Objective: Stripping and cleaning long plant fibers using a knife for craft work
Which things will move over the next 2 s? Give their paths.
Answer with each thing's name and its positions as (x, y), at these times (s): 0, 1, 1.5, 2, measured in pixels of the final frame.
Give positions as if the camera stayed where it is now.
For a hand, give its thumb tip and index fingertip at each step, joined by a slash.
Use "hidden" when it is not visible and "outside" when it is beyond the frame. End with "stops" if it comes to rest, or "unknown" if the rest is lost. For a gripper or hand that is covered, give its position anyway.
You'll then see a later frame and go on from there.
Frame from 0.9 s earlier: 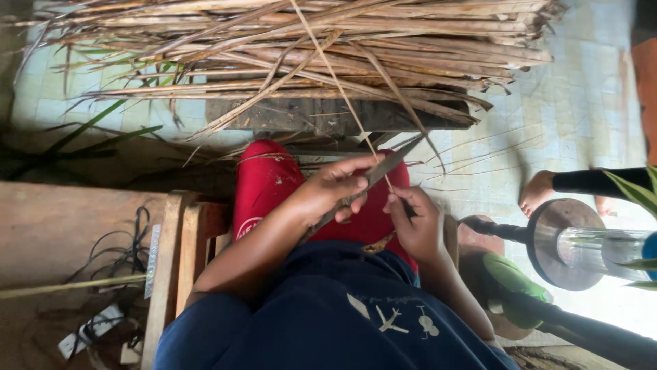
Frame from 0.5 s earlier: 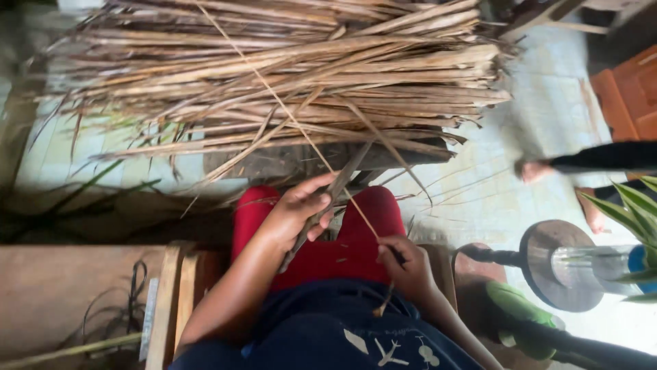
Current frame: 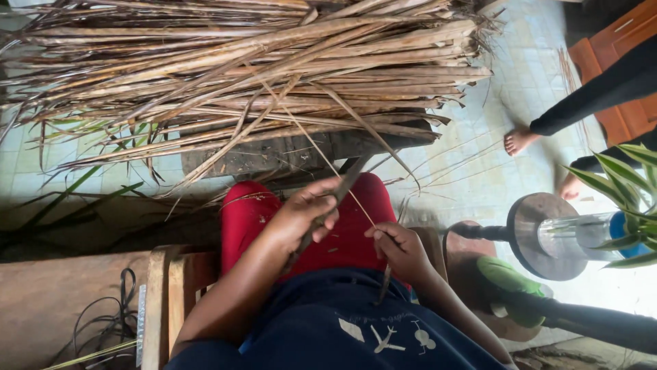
long knife: (327, 210) (307, 194) (317, 196) (357, 220)
thin palm leaf midrib: (311, 142) (285, 136) (284, 130) (309, 128)
left hand: (332, 201)/(341, 179) (308, 188)/(314, 169) (317, 195)/(324, 176) (352, 224)/(364, 204)

